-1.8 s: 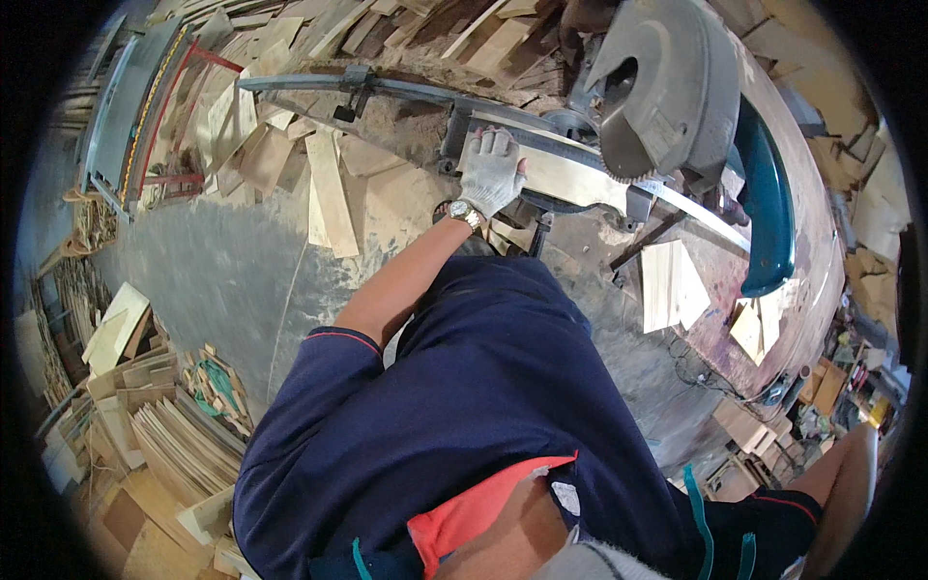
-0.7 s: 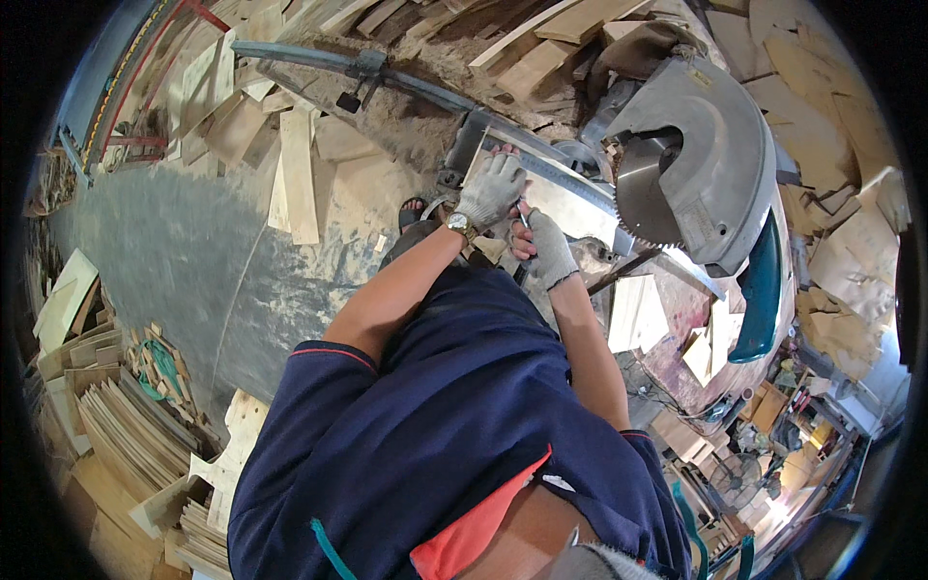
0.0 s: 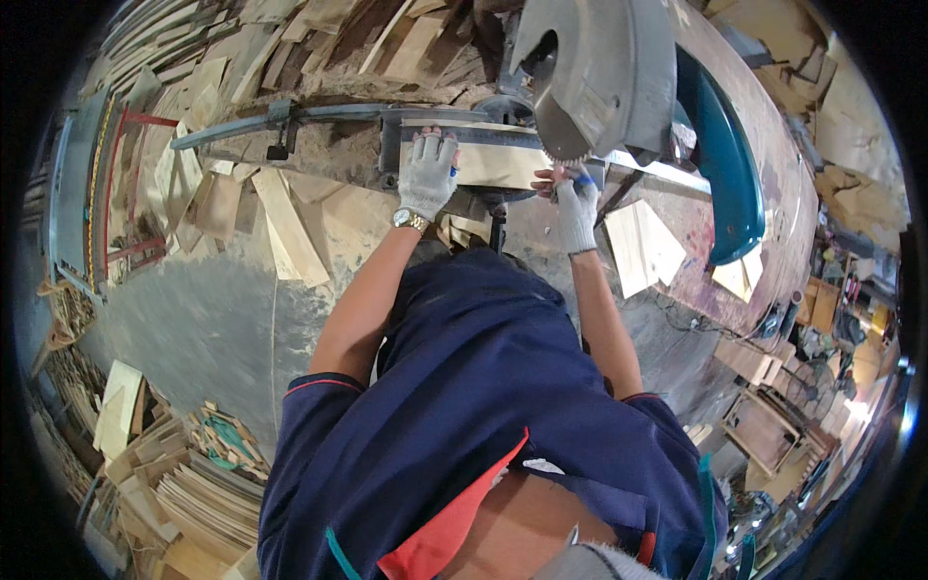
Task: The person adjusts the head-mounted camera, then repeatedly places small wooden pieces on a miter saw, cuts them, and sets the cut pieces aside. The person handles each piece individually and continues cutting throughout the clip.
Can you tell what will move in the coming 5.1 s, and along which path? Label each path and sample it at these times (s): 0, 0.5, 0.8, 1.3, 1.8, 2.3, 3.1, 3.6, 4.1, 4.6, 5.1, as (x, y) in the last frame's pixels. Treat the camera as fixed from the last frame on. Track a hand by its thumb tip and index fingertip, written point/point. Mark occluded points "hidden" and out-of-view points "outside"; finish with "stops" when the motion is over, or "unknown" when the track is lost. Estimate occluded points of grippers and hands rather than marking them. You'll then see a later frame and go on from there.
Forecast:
long steel ruler: (597, 155) (593, 153) (588, 151) (592, 153) (595, 154) (599, 153) (628, 167) (675, 222) (748, 206) (742, 196) (742, 196)
blue marker pen: (576, 174) (514, 142) hidden hidden hidden hidden (608, 209) (552, 238) (709, 212) (564, 228) (500, 264)
left hand: (455, 152)/(449, 137) (450, 159)/(448, 136) (446, 161)/(444, 138) (450, 156)/(448, 139) (446, 161)/(449, 138) (450, 159)/(447, 139) (450, 149)/(434, 126) (508, 232)/(497, 237) (541, 239)/(533, 245) (505, 245)/(512, 223) (470, 259)/(474, 240)
right hand: (557, 168)/(549, 168) (512, 133)/(515, 126) (506, 135)/(514, 133) (506, 140)/(514, 139) (509, 141)/(514, 142) (507, 142)/(515, 140) (595, 190)/(589, 192) (543, 226)/(528, 235) (709, 211)/(712, 214) (563, 230)/(558, 226) (480, 266)/(483, 260)

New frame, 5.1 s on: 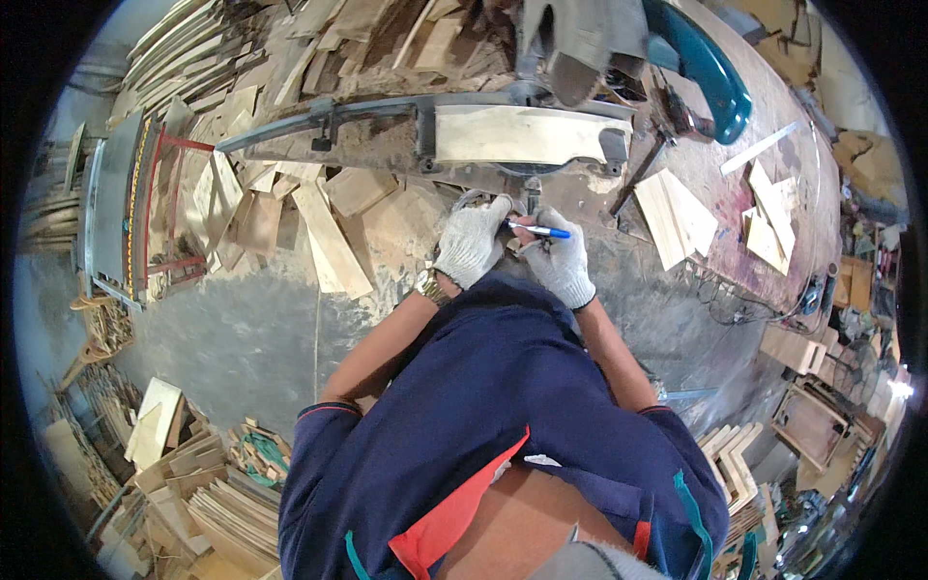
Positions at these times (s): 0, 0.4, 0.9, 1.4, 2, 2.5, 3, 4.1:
miter saw head with teal handle: (624, 41) (624, 41) (624, 41) (624, 41) (624, 41) (594, 64) (598, 68) (609, 22)
blue marker pen: (538, 229) (548, 245) (781, 286) hidden hidden hidden hidden hidden
left hand: (508, 228)/(510, 209) (504, 258)/(501, 242) (486, 194)/(475, 153) (482, 163)/(471, 132) (471, 148)/(475, 121) (476, 141)/(484, 114) (501, 158)/(494, 124) (468, 153)/(456, 134)
right hand: (518, 231)/(521, 226) (538, 242)/(541, 243) (802, 301)/(790, 277) unknown

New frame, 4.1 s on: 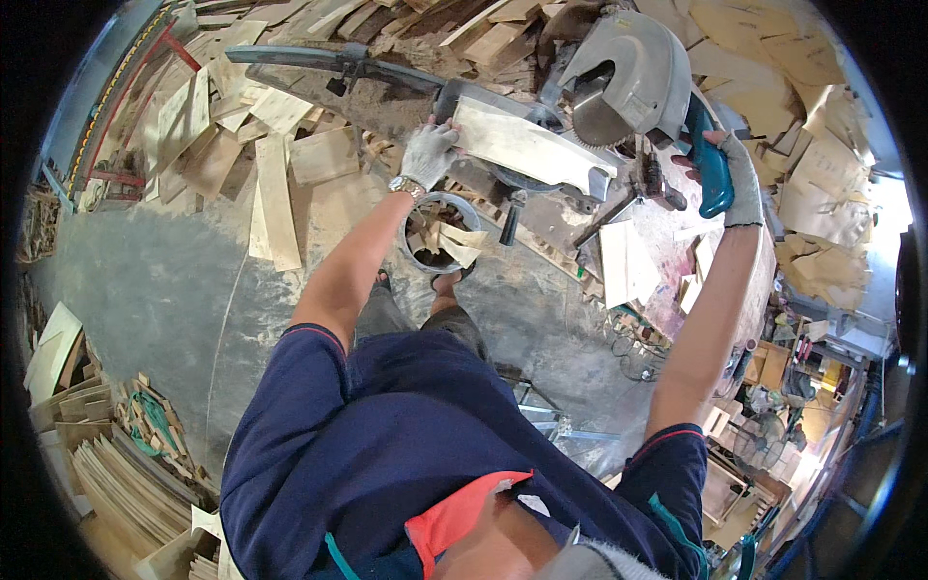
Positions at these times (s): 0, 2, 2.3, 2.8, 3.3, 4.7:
miter saw head with teal handle: (645, 84) (642, 78) (642, 78) (640, 77) (602, 132) (595, 137)
left hand: (460, 151)/(456, 130) (475, 151)/(488, 129) (467, 147)/(484, 125) (472, 142)/(496, 122) stops
right hand: (710, 126)/(691, 125) (579, 183)/(579, 183) (580, 180)/(582, 183) (696, 110)/(702, 109) (600, 210)/(615, 199) (596, 215)/(609, 207)

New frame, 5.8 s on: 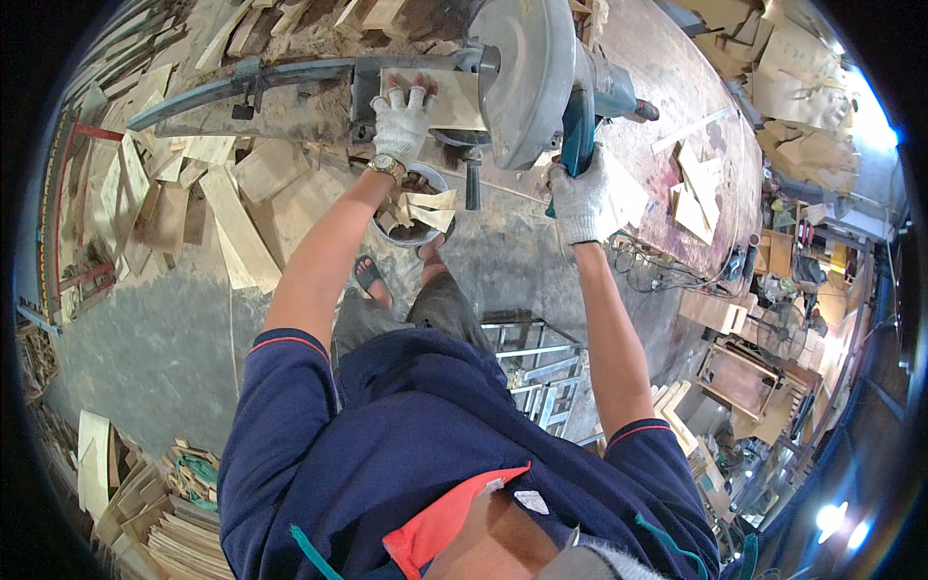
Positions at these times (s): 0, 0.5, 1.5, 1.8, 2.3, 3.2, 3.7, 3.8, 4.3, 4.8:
miter saw head with teal handle: (542, 80) (543, 88) (534, 99) (526, 95) (584, 21) (633, 9) stops
pale wooden board: (439, 100) (437, 100) (435, 106) (431, 104) (426, 96) (303, 305) (301, 264) (297, 270) (361, 224) (533, 188)
notched wooden offcut: hidden hidden hidden hidden (558, 115) (488, 102) (504, 229) (500, 265) (465, 208) hidden
left hand: (419, 113)/(431, 88) (417, 115)/(432, 88) (415, 121)/(429, 94) (413, 120)/(424, 98) (396, 113)/(416, 83) (320, 324)/(319, 325) (310, 292)/(308, 281) (306, 295)/(305, 285) (341, 271)/(342, 278) (515, 190)/(503, 197)
right hand: (561, 164)/(570, 155) (558, 166)/(569, 157) (543, 178)/(561, 166) (534, 175)/(555, 158) (639, 36)/(630, 34) (516, 113)/(517, 115) (525, 249)/(519, 248) (518, 278)/(513, 276) (457, 242)/(456, 229) (533, 223)/(521, 222)

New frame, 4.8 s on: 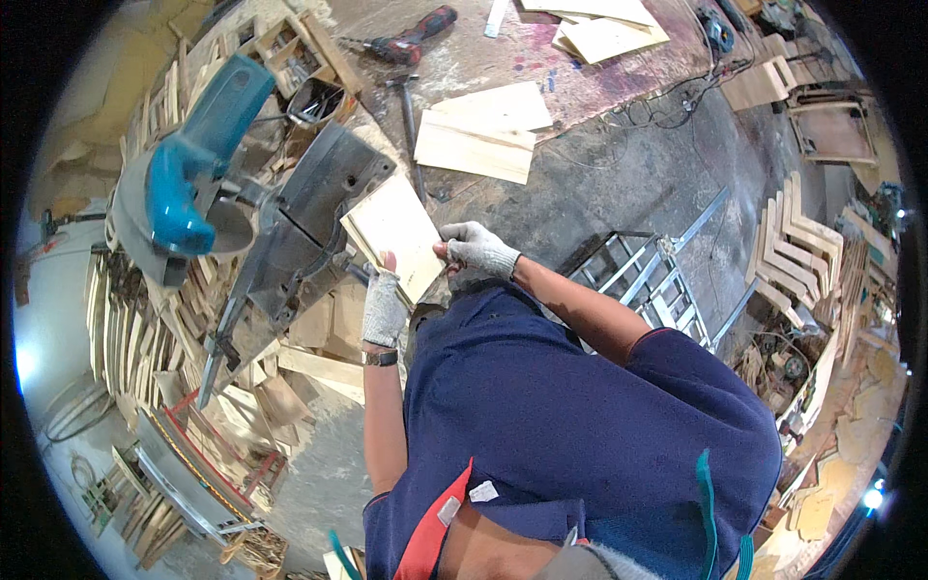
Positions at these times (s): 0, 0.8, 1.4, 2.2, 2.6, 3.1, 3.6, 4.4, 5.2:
miter saw head with teal handle: (167, 203) (167, 203) (167, 203) (167, 203) (167, 203) (203, 193) (256, 200) (284, 187) (286, 189)
pale wooden board: (396, 235) (481, 69) (508, 38) stops
pale wooden board: (362, 244) (415, 192) (392, 164) (382, 95) stops
wooden board with dark grain stripe: (473, 149) (473, 149) (477, 145) (408, 216) (298, 255) (301, 235) (304, 237) (312, 234) (317, 231)
left hand: (385, 253)/(403, 248) (415, 209)/(419, 202) (397, 184)/(385, 173) (429, 254)/(396, 198) (330, 274)/(290, 240) (322, 248)/(289, 231) (325, 254)/(289, 239) (312, 261)/(290, 237) (312, 261)/(288, 239)
right hand: (435, 248)/(432, 251) (513, 88)/(504, 93) (510, 167)/(509, 179) (461, 183)/(456, 193) (397, 106)/(392, 89) (216, 127)/(216, 108) (350, 201)/(354, 179) (380, 209)/(388, 187) (384, 212)/(392, 189)

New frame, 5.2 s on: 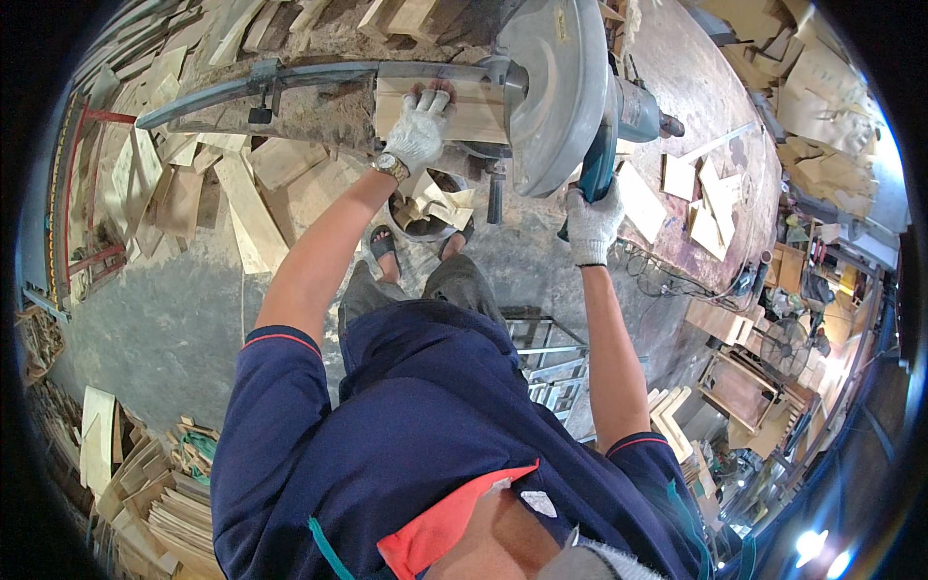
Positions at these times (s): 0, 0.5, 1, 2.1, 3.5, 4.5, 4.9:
miter saw head with teal handle: (568, 94) (566, 97) (565, 95) (657, 57) stops
wooden board with dark grain stripe: (447, 110) (445, 111) (446, 109) (347, 253) (601, 178) stops
plain cream wooden board: (641, 202) (641, 202) (641, 202) (641, 202) (619, 191) (496, 240) (459, 147)
left hand: (439, 129)/(453, 92) (437, 131)/(454, 94) (439, 129)/(453, 100) (343, 269)/(338, 270) (490, 233)/(482, 216) (471, 254)/(483, 237) (442, 133)/(437, 102)
right hand: (574, 188)/(590, 182) (573, 189)/(586, 182) (570, 186)/(588, 173) (480, 187)/(482, 187) (617, 214)/(635, 183) (504, 272)/(507, 233) (612, 230)/(594, 216)

